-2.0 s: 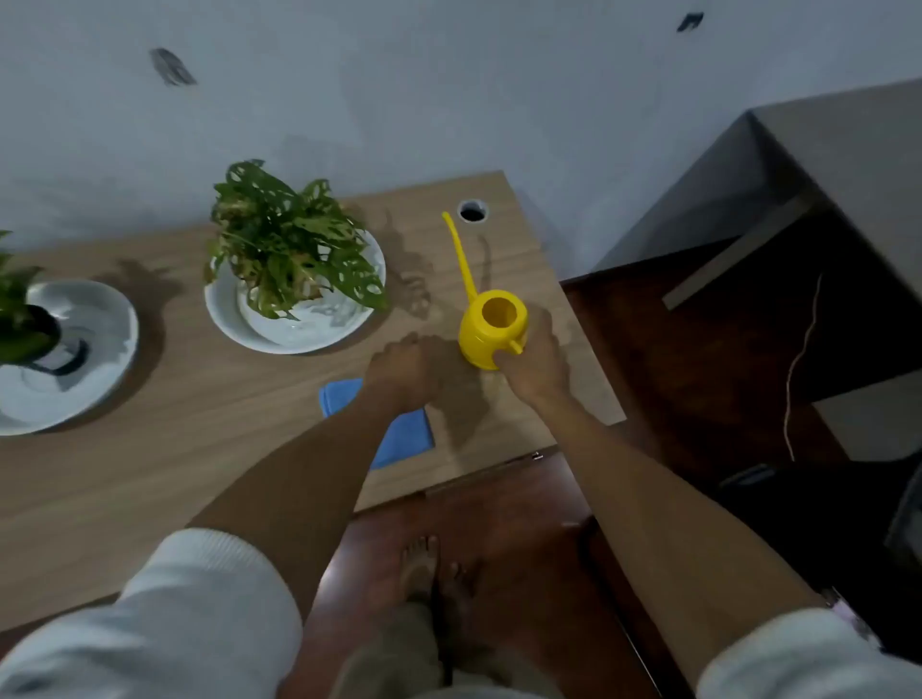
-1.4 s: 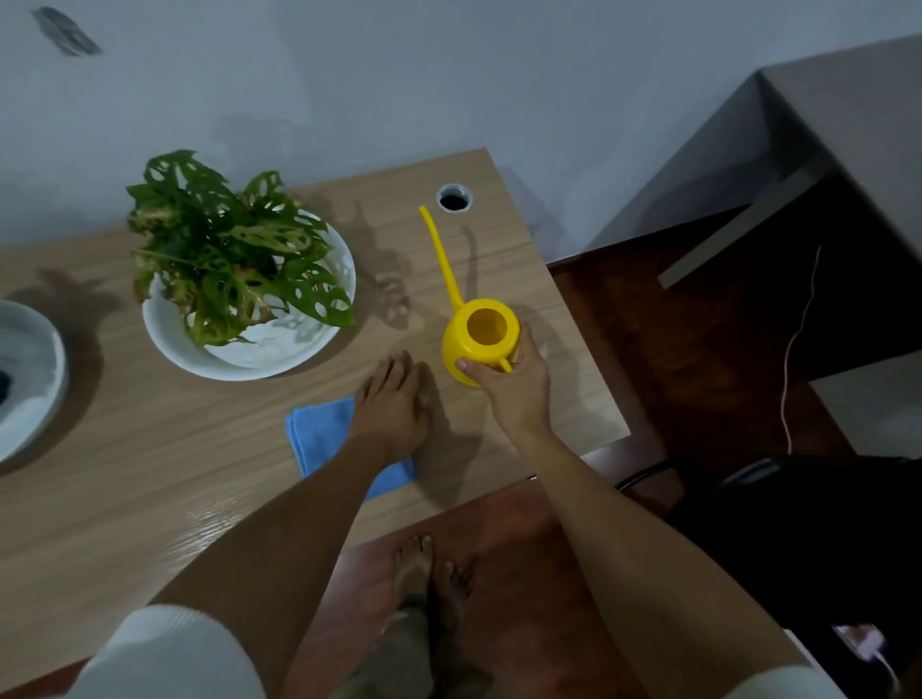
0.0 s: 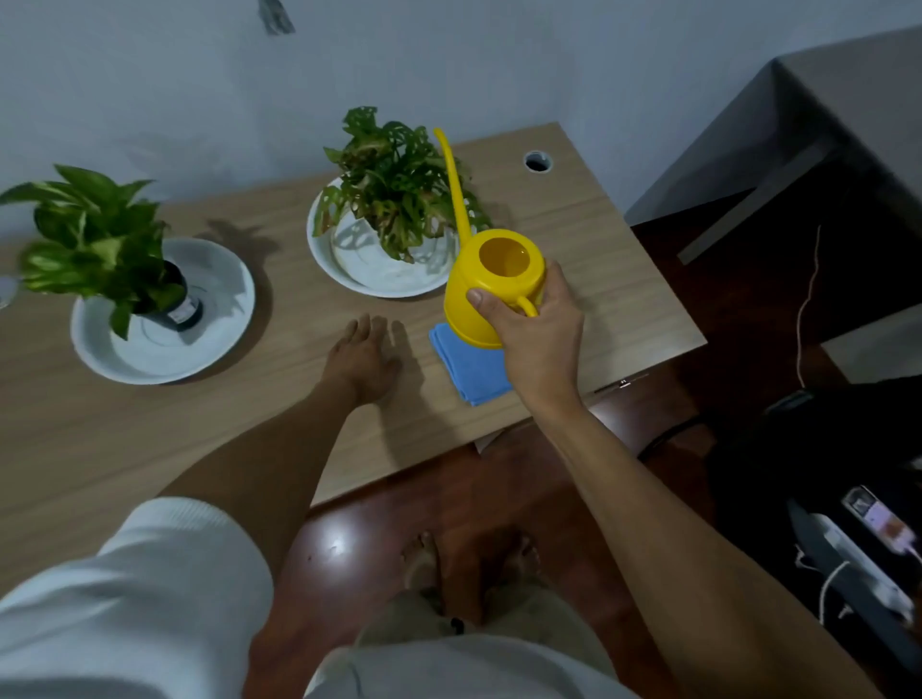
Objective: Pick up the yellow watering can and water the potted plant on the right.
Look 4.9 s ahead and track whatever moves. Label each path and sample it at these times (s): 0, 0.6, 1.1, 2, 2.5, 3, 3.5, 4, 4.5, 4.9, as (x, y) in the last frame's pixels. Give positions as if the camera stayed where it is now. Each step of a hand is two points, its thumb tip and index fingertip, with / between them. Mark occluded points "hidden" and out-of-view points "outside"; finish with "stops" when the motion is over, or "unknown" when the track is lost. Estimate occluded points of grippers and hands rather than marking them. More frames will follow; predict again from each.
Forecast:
yellow watering can: (491, 284) (440, 290) (433, 280) (454, 283) (437, 269) (449, 282) (462, 259) (427, 262) (456, 285) (481, 265)
left hand: (398, 360)/(374, 318) (379, 381)/(363, 352) (378, 382)/(361, 353) (377, 384)/(365, 360) (376, 382)/(366, 362) (376, 380)/(363, 349) (376, 380)/(364, 353) (376, 380)/(361, 343) stops
right hand: (473, 292)/(513, 260) (418, 276)/(461, 250) (406, 259)/(452, 237) (427, 260)/(474, 242) (410, 245)/(456, 228) (417, 259)/(465, 238) (426, 233)/(482, 215) (393, 239)/(442, 208) (426, 265)/(470, 236) (452, 236)/(499, 216)

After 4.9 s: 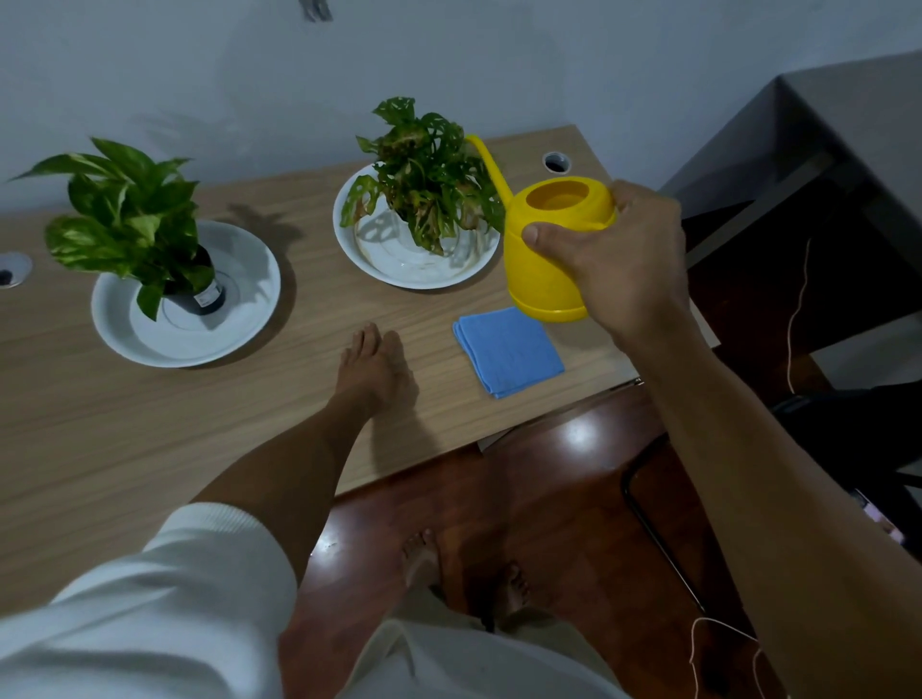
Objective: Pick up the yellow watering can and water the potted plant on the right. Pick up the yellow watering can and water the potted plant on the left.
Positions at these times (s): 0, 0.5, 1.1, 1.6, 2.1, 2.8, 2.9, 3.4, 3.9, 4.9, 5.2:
yellow watering can: (553, 246) (529, 212) (541, 252) (555, 243) (537, 248) (546, 234) (540, 224) (517, 247) (541, 265) (206, 282) (177, 318)
left hand: (404, 368)/(389, 333) (405, 367)/(390, 334) (407, 368)/(391, 332) (407, 369)/(392, 336) (407, 367)/(391, 333) (407, 368)/(392, 336) (406, 368)/(392, 336) (408, 369)/(391, 332) (408, 382)/(391, 344) (224, 436)/(179, 396) (220, 447)/(181, 412)
right hand: (527, 217)/(566, 201) (496, 186)/(535, 170) (510, 231)/(546, 212) (522, 219)/(560, 195) (508, 231)/(545, 202) (512, 213)/(566, 179) (507, 207)/(557, 186) (490, 230)/(524, 201) (514, 245)/(553, 222) (167, 279)/(203, 232) (124, 309)/(175, 268)

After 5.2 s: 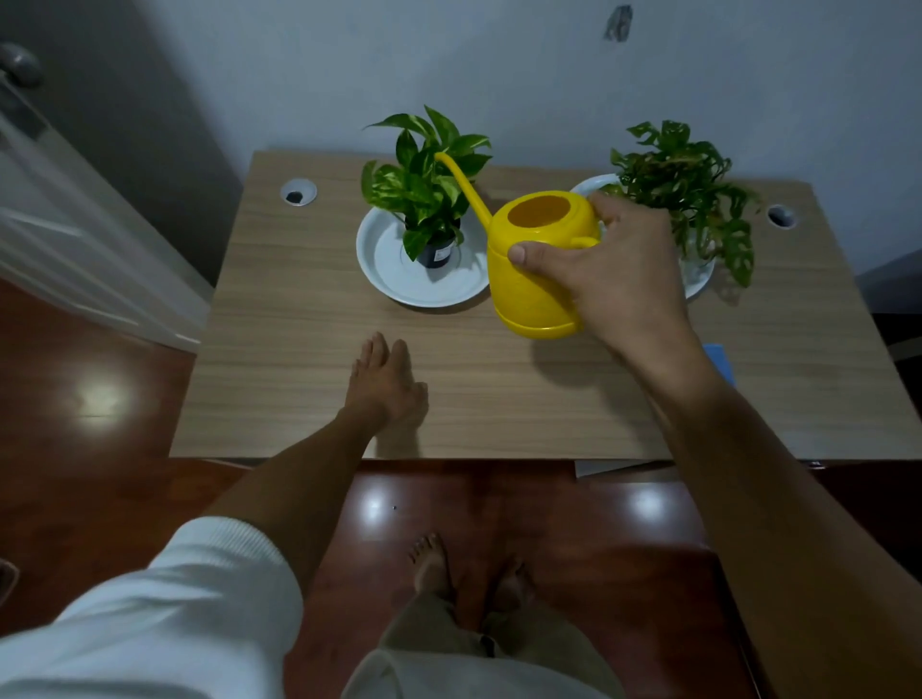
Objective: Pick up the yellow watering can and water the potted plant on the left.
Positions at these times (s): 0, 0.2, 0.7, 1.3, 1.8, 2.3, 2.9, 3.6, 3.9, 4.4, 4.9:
yellow watering can: (539, 262) (540, 269) (553, 244) (532, 251) (574, 260) (577, 226) (560, 260) (566, 235) (557, 256) (648, 256) (839, 297)
left hand: (422, 382)/(397, 343) (421, 382)/(397, 343) (421, 383)/(400, 345) (421, 383)/(400, 347) (422, 383)/(401, 348) (422, 383)/(401, 347) (422, 382)/(401, 348) (423, 384)/(401, 352) (431, 387)/(412, 345) (519, 375)/(503, 324) (670, 375)/(646, 328)
right hand: (511, 244)/(552, 223) (509, 247)/(552, 224) (514, 221)/(568, 206) (500, 228)/(544, 188) (538, 231)/(592, 209) (541, 193)/(620, 168) (526, 240)/(581, 198) (532, 212)/(597, 184) (545, 233)/(590, 213) (671, 254)/(703, 223) (882, 309)/outside

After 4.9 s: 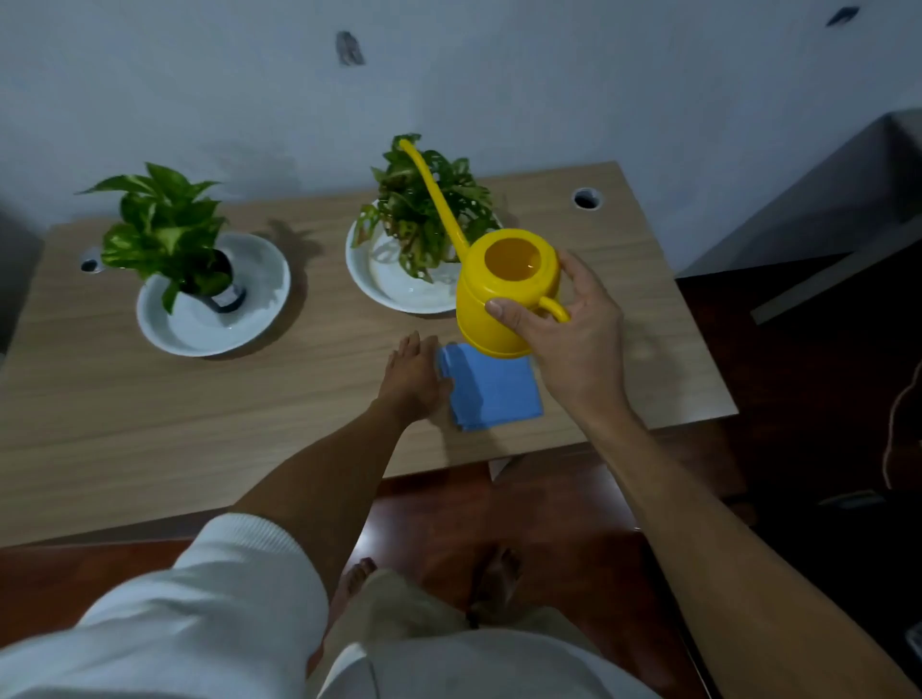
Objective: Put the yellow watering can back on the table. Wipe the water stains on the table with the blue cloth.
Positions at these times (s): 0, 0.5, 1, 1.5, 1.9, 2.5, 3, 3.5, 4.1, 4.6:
yellow watering can: (504, 290) (615, 331) (624, 351) stops
folded blue cloth: (491, 385) (491, 385) (491, 385) (491, 385) (501, 385) (492, 390) (465, 371) (375, 375) (387, 354) (350, 301)
left hand: (450, 381)/(429, 337) (550, 382)/(536, 327) (583, 382)/(566, 335) (584, 375)/(566, 332) (490, 355)/(477, 338) (464, 370)/(461, 339) (438, 355)/(440, 351) (331, 348)/(323, 346) (302, 375)/(298, 344) (300, 384)/(291, 348)
right hand: (492, 302)/(536, 250) (615, 339)/(646, 311) (624, 358)/(657, 337) (617, 352)/(662, 329) (549, 357)/(552, 334) (509, 360)/(509, 351) (494, 335)/(487, 327) (402, 349)/(391, 325) (347, 354)/(378, 329) (308, 303)/(330, 274)

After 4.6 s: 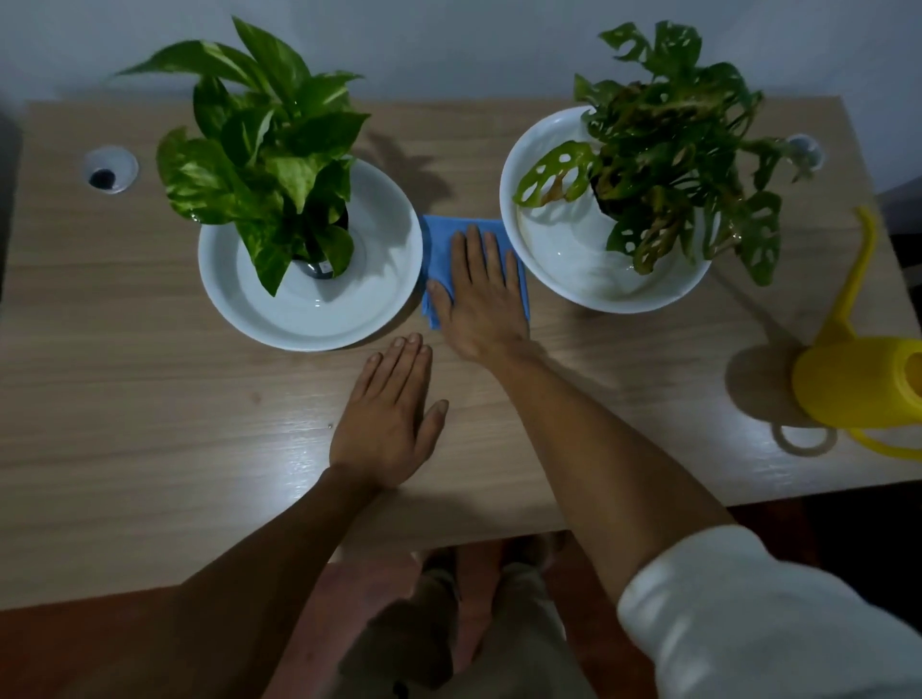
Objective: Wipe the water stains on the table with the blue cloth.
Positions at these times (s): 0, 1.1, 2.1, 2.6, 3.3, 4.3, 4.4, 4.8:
folded blue cloth: (475, 271) (462, 154) (418, 171) (456, 264) (318, 402) (201, 177) (183, 210) (220, 367)
left hand: (438, 402)/(420, 347) (429, 394)/(410, 344) (428, 395)/(410, 342) (430, 392)/(409, 345) (150, 396)/(118, 354) (92, 375)/(66, 335) (89, 375)/(65, 335) (81, 386)/(59, 339)
right hand: (440, 280)/(465, 237) (439, 165)/(476, 136) (397, 193)/(383, 158) (422, 283)/(423, 235) (259, 417)/(301, 368) (157, 196)/(208, 173) (136, 233)/(178, 200) (175, 401)/(179, 350)

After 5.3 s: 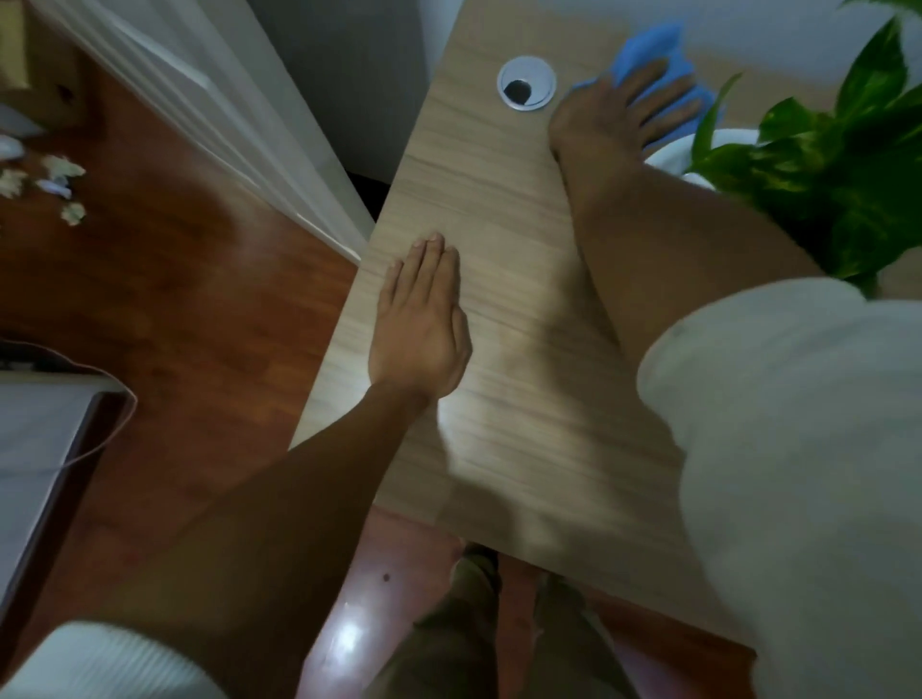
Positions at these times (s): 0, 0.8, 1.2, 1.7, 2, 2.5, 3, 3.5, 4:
folded blue cloth: (648, 98) (614, 398) (871, 440) outside outside outside outside outside outside
left hand: (453, 301)/(444, 245) (484, 324)/(468, 273) (728, 477)/(709, 412) outside outside outside outside outside outside
right hand: (599, 92)/(657, 79) (586, 414)/(593, 359) (829, 452)/(842, 401) outside outside outside outside outside outside

